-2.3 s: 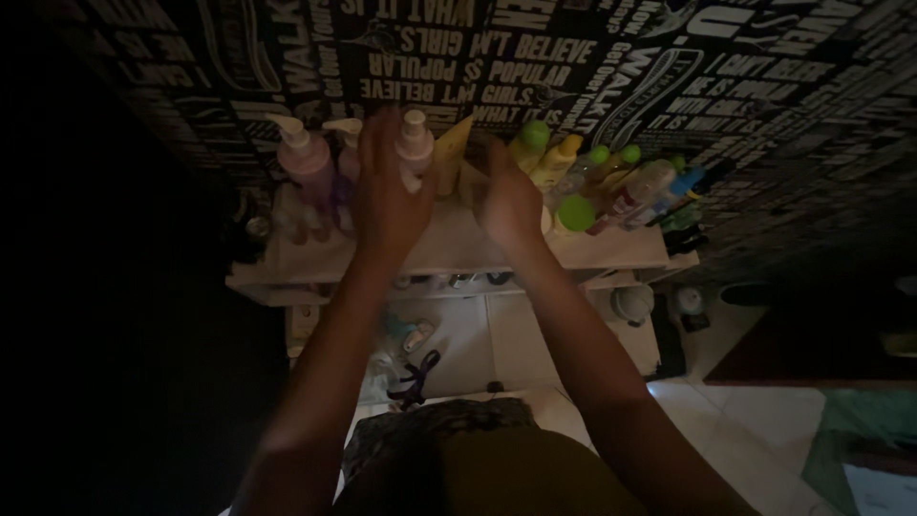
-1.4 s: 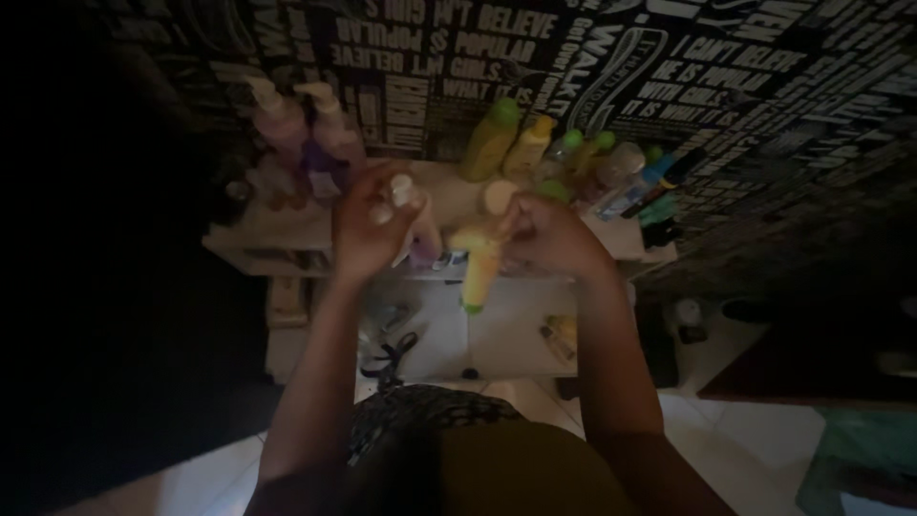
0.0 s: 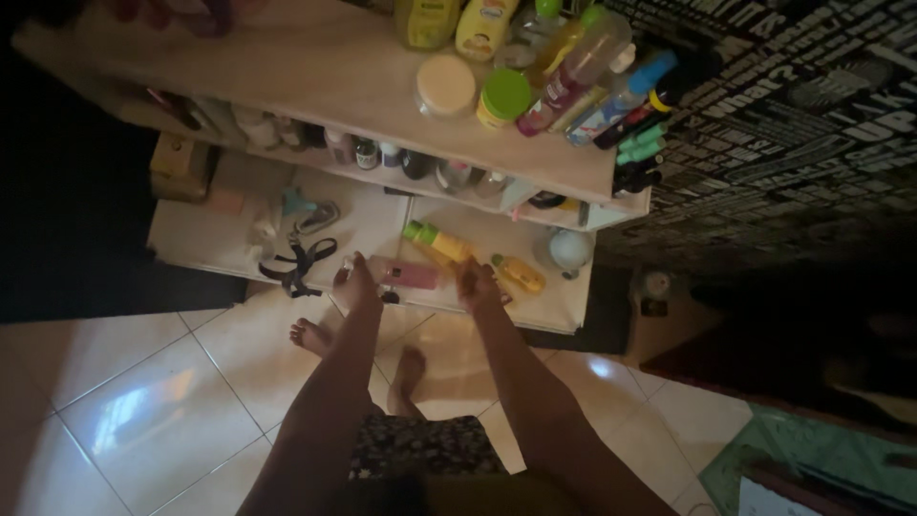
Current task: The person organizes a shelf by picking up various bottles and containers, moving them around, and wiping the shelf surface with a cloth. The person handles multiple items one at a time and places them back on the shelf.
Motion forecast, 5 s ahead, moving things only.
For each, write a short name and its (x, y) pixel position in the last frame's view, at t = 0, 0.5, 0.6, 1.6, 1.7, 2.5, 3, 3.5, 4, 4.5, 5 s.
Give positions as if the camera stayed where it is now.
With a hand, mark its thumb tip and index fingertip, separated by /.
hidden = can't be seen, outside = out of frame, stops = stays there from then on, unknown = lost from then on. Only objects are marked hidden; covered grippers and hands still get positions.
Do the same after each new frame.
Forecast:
pink spray bottle: (403, 274) (415, 274) (415, 273) (389, 220) stops
yellow tubes with green caps: (441, 244) (450, 250) (453, 249) hidden hidden (497, 233) stops
purple bottle: (201, 14) (201, 14) (201, 14) (201, 14) (201, 14) outside (291, 36) (316, 29) (323, 38) (335, 35) (335, 60)
left hand: (357, 250)/(348, 263) (373, 239)/(365, 252) (376, 233)/(365, 250) (145, 67)/(95, 39) (99, 24)/outside outside outside outside outside outside outside
right hand: (468, 237)/(467, 236) (472, 248)/(473, 248) (471, 249)/(481, 250) (262, 98)/(259, 69) (203, 39)/outside outside outside outside outside outside outside

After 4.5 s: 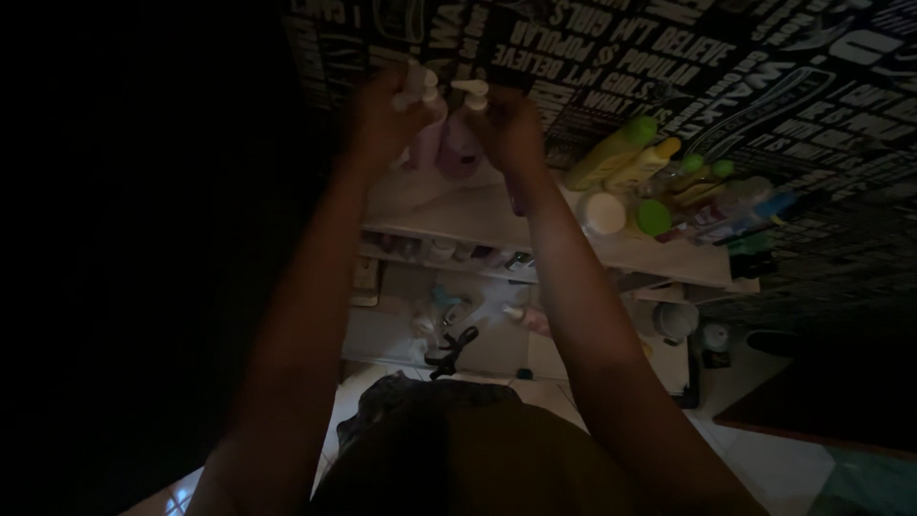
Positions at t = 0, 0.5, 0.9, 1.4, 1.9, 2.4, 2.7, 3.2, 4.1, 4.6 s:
large pink pump bottle: (427, 129) (423, 140) (454, 216) (547, 297) (580, 346) (634, 381) (631, 374) (621, 377) (618, 390) (624, 396)
translucent pink pump bottle: (461, 139) (465, 145) (503, 181) (596, 268) (640, 312) (646, 335) (632, 342) (628, 351) (633, 352) (636, 354)
purple bottle: (516, 195) (519, 211) (535, 249) (626, 297) (670, 345) (672, 366) (663, 368) (660, 376) (665, 374) (667, 373)
pair of small white-capped bottles: (408, 87) (395, 133) (422, 218) (480, 283) (496, 327) (575, 387) (595, 393) (592, 395) (568, 415) (577, 424)
left hand: (431, 107)/(418, 85) (427, 134)/(408, 124) (457, 207)/(430, 205) (528, 278)/(510, 271) (523, 315)/(527, 302) (627, 376)/(599, 369) (634, 374)/(606, 367) (620, 377)/(595, 371) (610, 385)/(581, 397) (618, 393)/(587, 403)
right hand: (465, 108)/(471, 96) (469, 123)/(482, 112) (515, 164)/(527, 152) (614, 247)/(623, 248) (674, 300)/(676, 291) (670, 333)/(673, 316) (663, 336)/(663, 318) (654, 342)/(660, 329) (663, 348)/(665, 328) (674, 353)/(675, 330)

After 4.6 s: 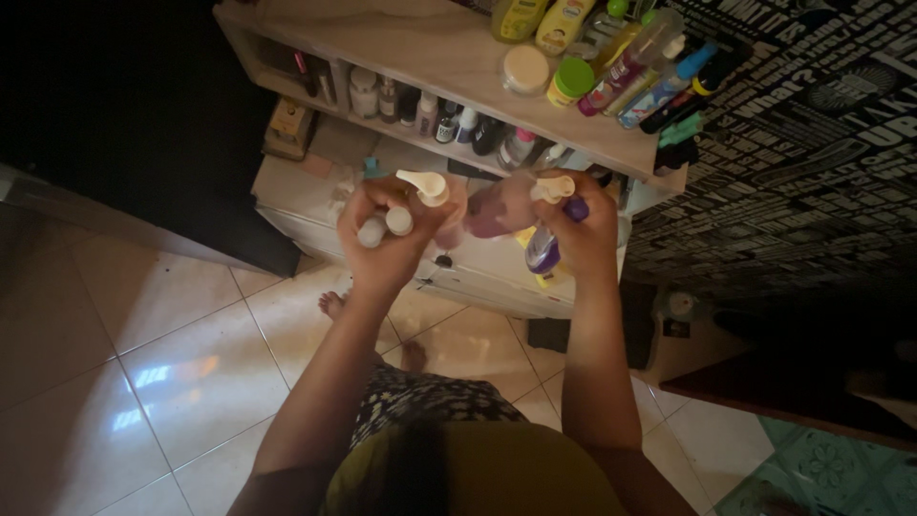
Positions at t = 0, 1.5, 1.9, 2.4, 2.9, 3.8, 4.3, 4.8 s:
large pink pump bottle: (446, 209) (416, 188) (423, 225) (431, 243) (428, 238) (412, 232) (398, 244) (398, 237)
translucent pink pump bottle: (506, 205) (465, 195) (454, 228) (453, 250) (448, 248) (437, 235) (405, 213) (416, 223)
purple bottle: (546, 245) (498, 225) (476, 268) (473, 282) (474, 283) (464, 243) (459, 222) (429, 226)
pair of small white-capped bottles: (385, 226) (355, 143) (380, 179) (401, 200) (403, 191) (375, 161) (347, 159) (346, 161)
left hand: (444, 208)/(402, 207) (422, 181)/(397, 175) (426, 213)/(408, 205) (429, 231)/(410, 225) (428, 225)/(413, 203) (409, 196)/(393, 190) (375, 191)/(357, 189) (372, 194)/(354, 188)
right hand: (539, 204)/(547, 179) (462, 183)/(479, 167) (454, 223)/(468, 211) (447, 241)/(463, 226) (447, 241)/(459, 227) (430, 219)/(441, 210) (391, 201)/(412, 191) (442, 185)/(447, 182)

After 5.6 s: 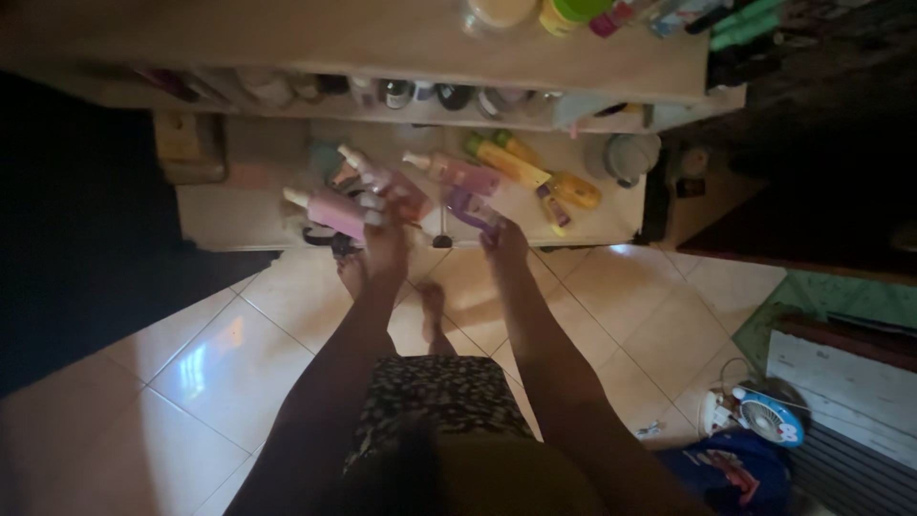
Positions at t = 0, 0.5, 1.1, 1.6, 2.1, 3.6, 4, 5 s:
pair of small white-capped bottles: (375, 209) (446, 214) (450, 204) stops
white wiping cloth: hidden hidden hidden (481, 239) (475, 258) (274, 198) (260, 157) (410, 59)
left hand: (395, 203)/(405, 200) (449, 223)/(452, 229) (446, 232)/(449, 226) (477, 249)/(478, 228) (481, 256)/(479, 245) (251, 204)/(227, 207) (252, 158)/(229, 138) (307, 0)/outside
right hand: (498, 201)/(498, 203) (483, 222)/(501, 204) (494, 234)/(505, 220) (503, 227)/(502, 225) (495, 245)/(489, 238) (297, 191)/(274, 170) (252, 153)/(245, 129) outside

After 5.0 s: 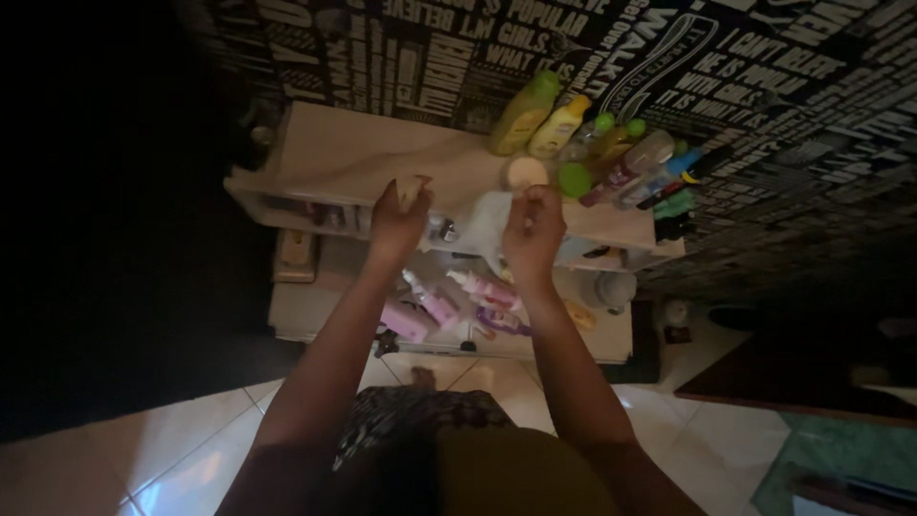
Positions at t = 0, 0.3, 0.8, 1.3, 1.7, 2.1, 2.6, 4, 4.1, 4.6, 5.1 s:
white wiping cloth: (487, 229) (448, 228) (400, 180) (389, 162) (384, 163) (372, 161) (375, 159) (300, 117) (297, 125) (324, 189) (377, 185)
left hand: (425, 191)/(421, 179) (419, 205)/(406, 193) (376, 210)/(371, 167) (357, 176)/(346, 132) (357, 176)/(345, 133) (351, 170)/(336, 131) (346, 166)/(335, 133) (288, 223)/(262, 175) (286, 222)/(259, 174) (285, 201)/(277, 178) (267, 196)/(260, 182)
right hand: (515, 196)/(522, 197) (452, 230)/(463, 192) (399, 197)/(425, 155) (395, 150)/(447, 126) (393, 146)/(429, 123) (370, 148)/(413, 117) (389, 133)/(443, 119) (302, 143)/(293, 106) (295, 147)/(276, 108) (335, 212)/(323, 188) (384, 208)/(370, 189)

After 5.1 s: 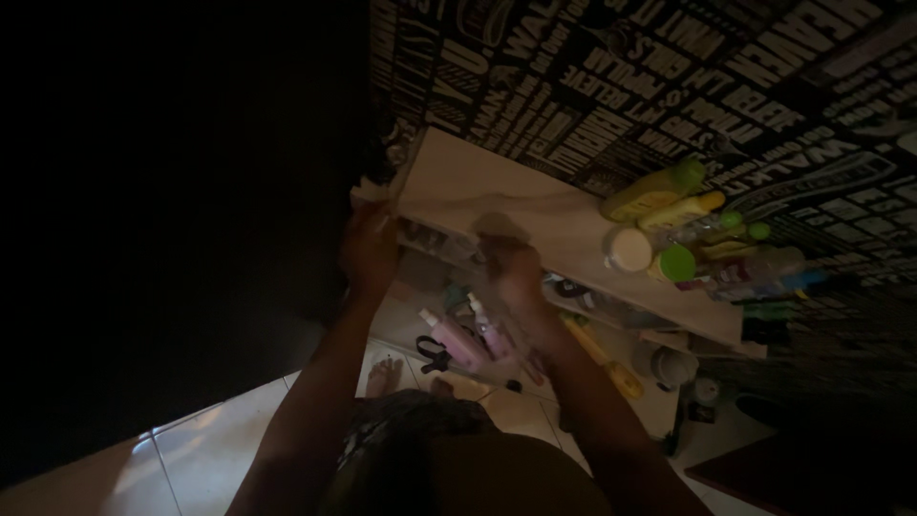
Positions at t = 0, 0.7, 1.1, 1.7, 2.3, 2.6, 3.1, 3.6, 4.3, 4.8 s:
white wiping cloth: (490, 232) (413, 215) (411, 210) (475, 223) (494, 200) (464, 232) (561, 280) (558, 280) (529, 253) (542, 263)
left hand: (397, 220)/(394, 206) (384, 233)/(382, 211) (394, 227)/(392, 204) (409, 230)/(418, 217) (416, 230)/(422, 219) (416, 227)/(423, 217) (441, 240)/(445, 227) (475, 254)/(480, 240) (455, 248)/(454, 230) (422, 245)/(412, 222)
right hand: (490, 255)/(482, 234) (397, 238)/(419, 222) (405, 230)/(419, 208) (506, 224)/(505, 212) (480, 222)/(482, 213) (467, 253)/(464, 241) (562, 299)/(560, 294) (566, 300)/(562, 272) (531, 267)/(525, 246) (540, 273)/(533, 260)

